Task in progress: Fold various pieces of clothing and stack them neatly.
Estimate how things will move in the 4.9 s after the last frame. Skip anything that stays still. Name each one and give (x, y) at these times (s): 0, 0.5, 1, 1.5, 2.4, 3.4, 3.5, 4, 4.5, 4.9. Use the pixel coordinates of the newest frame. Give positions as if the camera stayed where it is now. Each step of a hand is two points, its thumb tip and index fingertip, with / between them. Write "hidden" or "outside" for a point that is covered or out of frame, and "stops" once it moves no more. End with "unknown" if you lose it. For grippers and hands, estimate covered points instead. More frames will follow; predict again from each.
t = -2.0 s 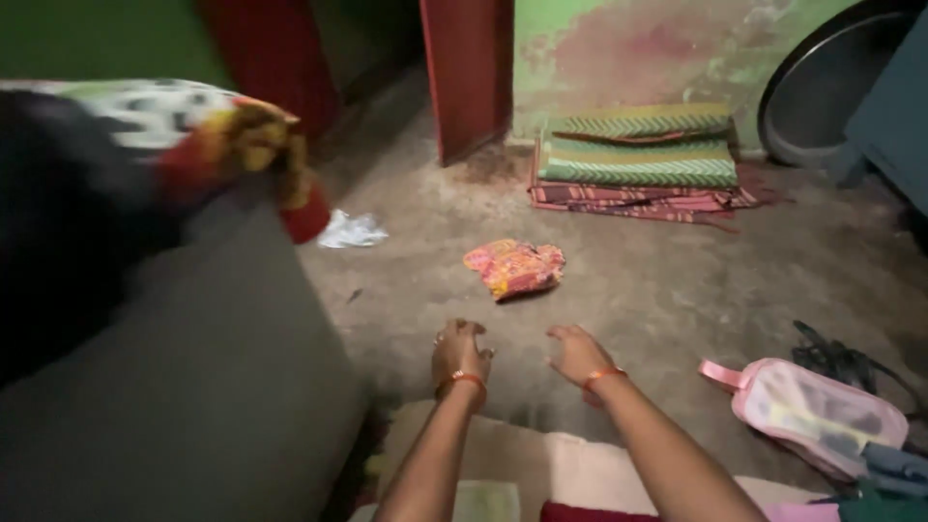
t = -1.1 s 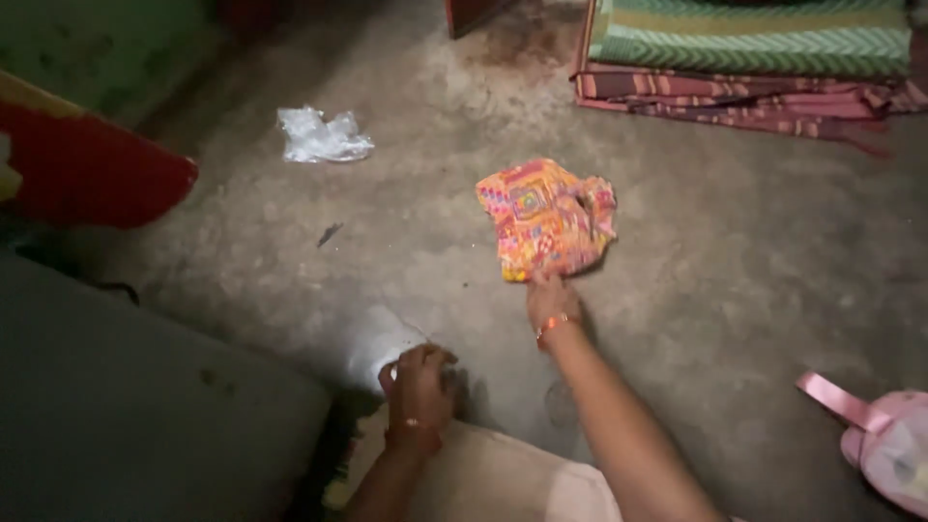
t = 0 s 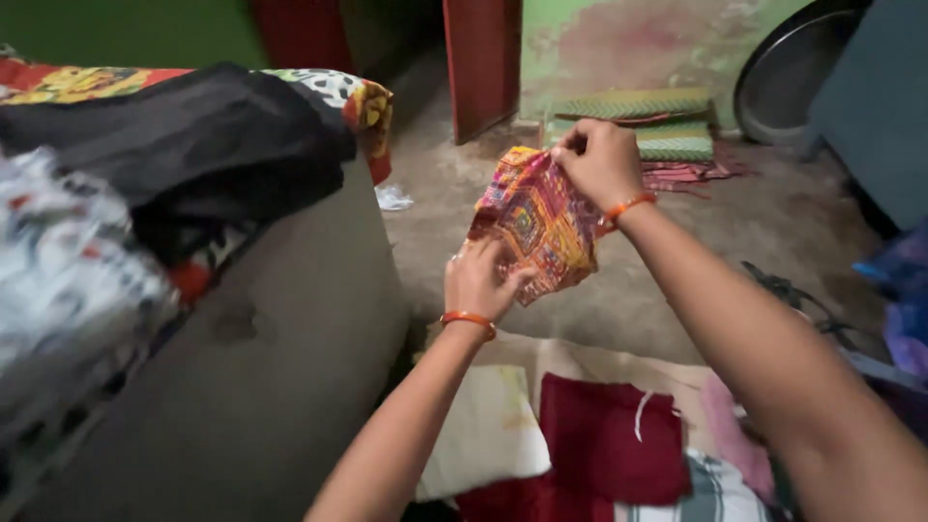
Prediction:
orange patterned garment: (536, 225) (569, 353) outside outside outside outside outside outside outside outside
left hand: (535, 271)/(505, 252) (546, 256)/(537, 242) (626, 273)/(616, 253) (636, 456)/(641, 371) (647, 446)/(632, 427) outside outside outside outside outside
right hand: (555, 149)/(563, 145) (597, 119)/(609, 113) (626, 341)/(603, 329) (711, 474)/(692, 458) outside/(678, 502) outside outside outside outside outside

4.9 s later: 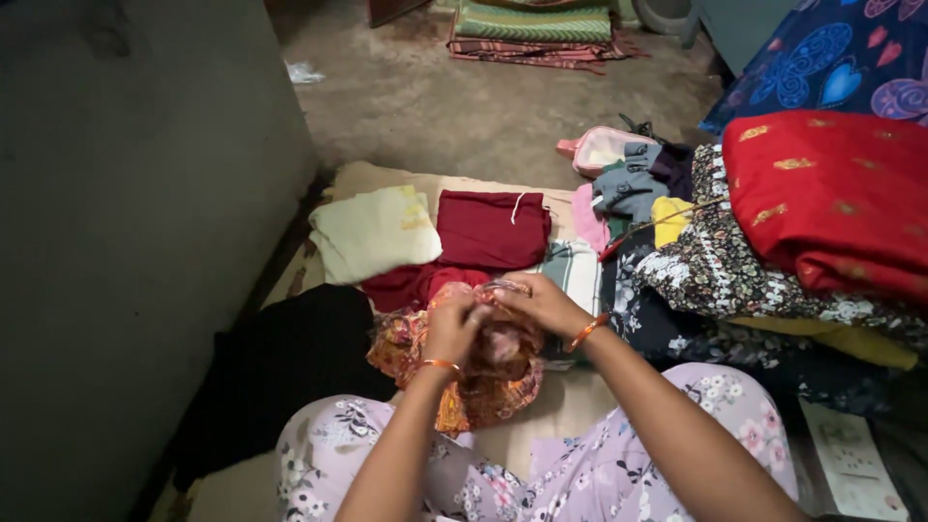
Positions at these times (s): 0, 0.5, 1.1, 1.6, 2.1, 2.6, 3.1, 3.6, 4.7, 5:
orange patterned garment: (481, 365) (472, 346) (472, 357) (487, 366) (468, 330) (509, 301) (516, 307) (519, 312) (495, 319) (494, 331)
left hand: (494, 314)/(487, 302) (403, 272)/(418, 275) (363, 281)/(371, 282) (501, 320)/(501, 285) (398, 271)/(400, 261) (395, 283)/(396, 269) (458, 308)/(430, 259) (487, 317)/(470, 284) (452, 312)/(439, 287) (464, 302)/(472, 285)
right hand: (499, 296)/(496, 296) (528, 301)/(529, 294) (589, 345)/(588, 337) (507, 290)/(510, 291) (511, 329)/(517, 317) (574, 236)/(571, 226) (540, 264)/(541, 251) (523, 285)/(524, 273) (544, 260)/(542, 254) (499, 325)/(488, 292)

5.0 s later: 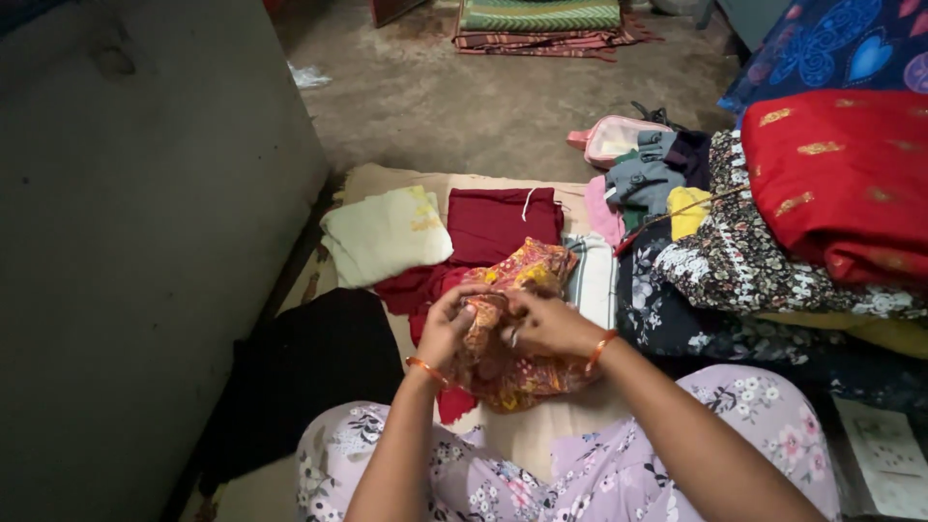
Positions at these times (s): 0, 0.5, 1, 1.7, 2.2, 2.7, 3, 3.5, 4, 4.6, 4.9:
orange patterned garment: (510, 336) (504, 325) (512, 329) (506, 318) (483, 216) (483, 230) (483, 229) (490, 230) (486, 233) (505, 252) (534, 248)
left hand: (478, 308)/(486, 289) (448, 305)/(445, 281) (442, 305)/(430, 270) (436, 294)/(425, 263) (431, 298)/(402, 288) (465, 300)/(456, 255) (488, 312)/(488, 263) (481, 284)/(477, 272) (511, 312)/(503, 288) (464, 334)/(464, 322) (475, 291)/(477, 289)
right hand: (516, 330)/(503, 296) (525, 307)/(523, 305) (536, 314)/(535, 305) (517, 313)/(518, 304) (517, 146)/(539, 107) (592, 221)/(590, 216) (528, 267)/(525, 263) (517, 288)/(532, 284) (538, 270)/(533, 263) (687, 253)/(666, 259) (778, 244)/(753, 244)

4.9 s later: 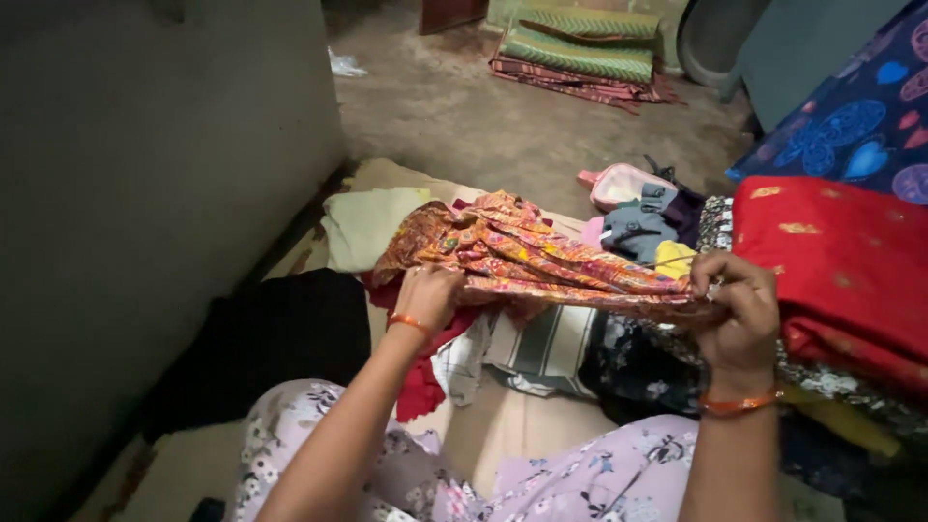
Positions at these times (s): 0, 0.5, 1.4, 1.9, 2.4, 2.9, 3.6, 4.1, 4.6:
orange patterned garment: (515, 258) (538, 258) (542, 260) (554, 263) (558, 269) (551, 268) (546, 277) (521, 303) (529, 281)
left hand: (455, 290)/(457, 288) (504, 286)/(520, 265) (497, 278)/(512, 259) (472, 248)/(475, 220) (416, 276)/(431, 241) (406, 270)/(409, 248) (423, 264)/(421, 253) (539, 278)/(531, 255) (531, 301)/(525, 283)
right hand: (721, 294)/(702, 291) (746, 295)/(725, 284) (773, 291)/(755, 280) (768, 284)/(759, 270) (750, 257)/(750, 238) (741, 251)/(742, 242) (774, 268)/(779, 254) (534, 304)/(535, 286) (582, 266)/(583, 257)

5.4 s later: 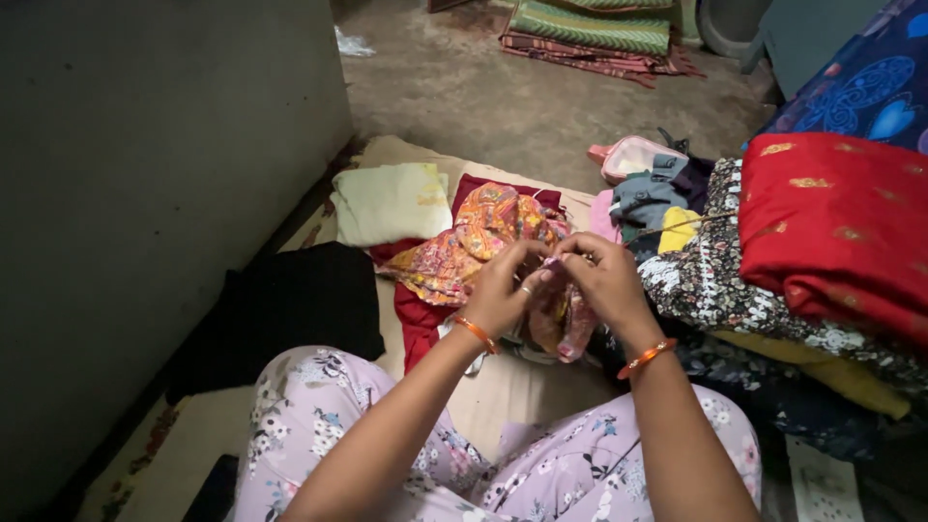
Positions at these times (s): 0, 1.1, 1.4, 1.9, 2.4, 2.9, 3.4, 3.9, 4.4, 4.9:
orange patterned garment: (496, 246) (523, 254) (529, 257) (550, 260) (519, 258) (525, 264) (506, 258) (516, 279) (508, 312) (522, 316)
left hand: (546, 273)/(543, 252) (486, 319)/(500, 295) (482, 314)/(486, 287) (425, 268)/(423, 259) (512, 283)/(510, 273) (473, 310)/(476, 296) (440, 255)/(398, 231) (459, 279)/(446, 247) (492, 295)/(491, 256) (496, 290)/(496, 253)
right hand: (566, 258)/(560, 257) (639, 208)/(639, 208) (642, 209)/(642, 207) (674, 217)/(670, 222) (517, 300)/(520, 269) (581, 252)/(583, 240) (493, 314)/(489, 304) (465, 357)/(462, 318) (482, 298)/(477, 284) (507, 273)/(493, 249)

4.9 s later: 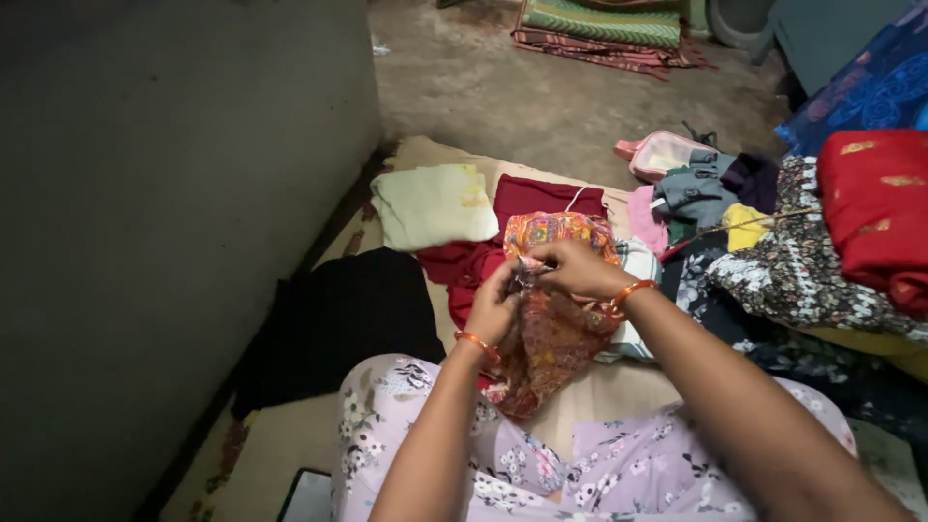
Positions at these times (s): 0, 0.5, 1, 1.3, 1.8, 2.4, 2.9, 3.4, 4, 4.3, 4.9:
orange patterned garment: (551, 322) (570, 235) (595, 190) (576, 218) (531, 204) (521, 193) (531, 157) (530, 206) outside outside (522, 147)
left hand: (520, 295)/(520, 258) (514, 252)/(506, 238) (472, 181)/(476, 166) (463, 180)/(469, 186) (380, 110)/(378, 103) (389, 11)/outside outside outside outside outside outside
right hand: (537, 279)/(520, 255) (605, 130)/(604, 122) outside outside (771, 19)/outside (757, 10)/outside outside (732, 18)/(711, 22) outside outside (655, 14)/(648, 18)

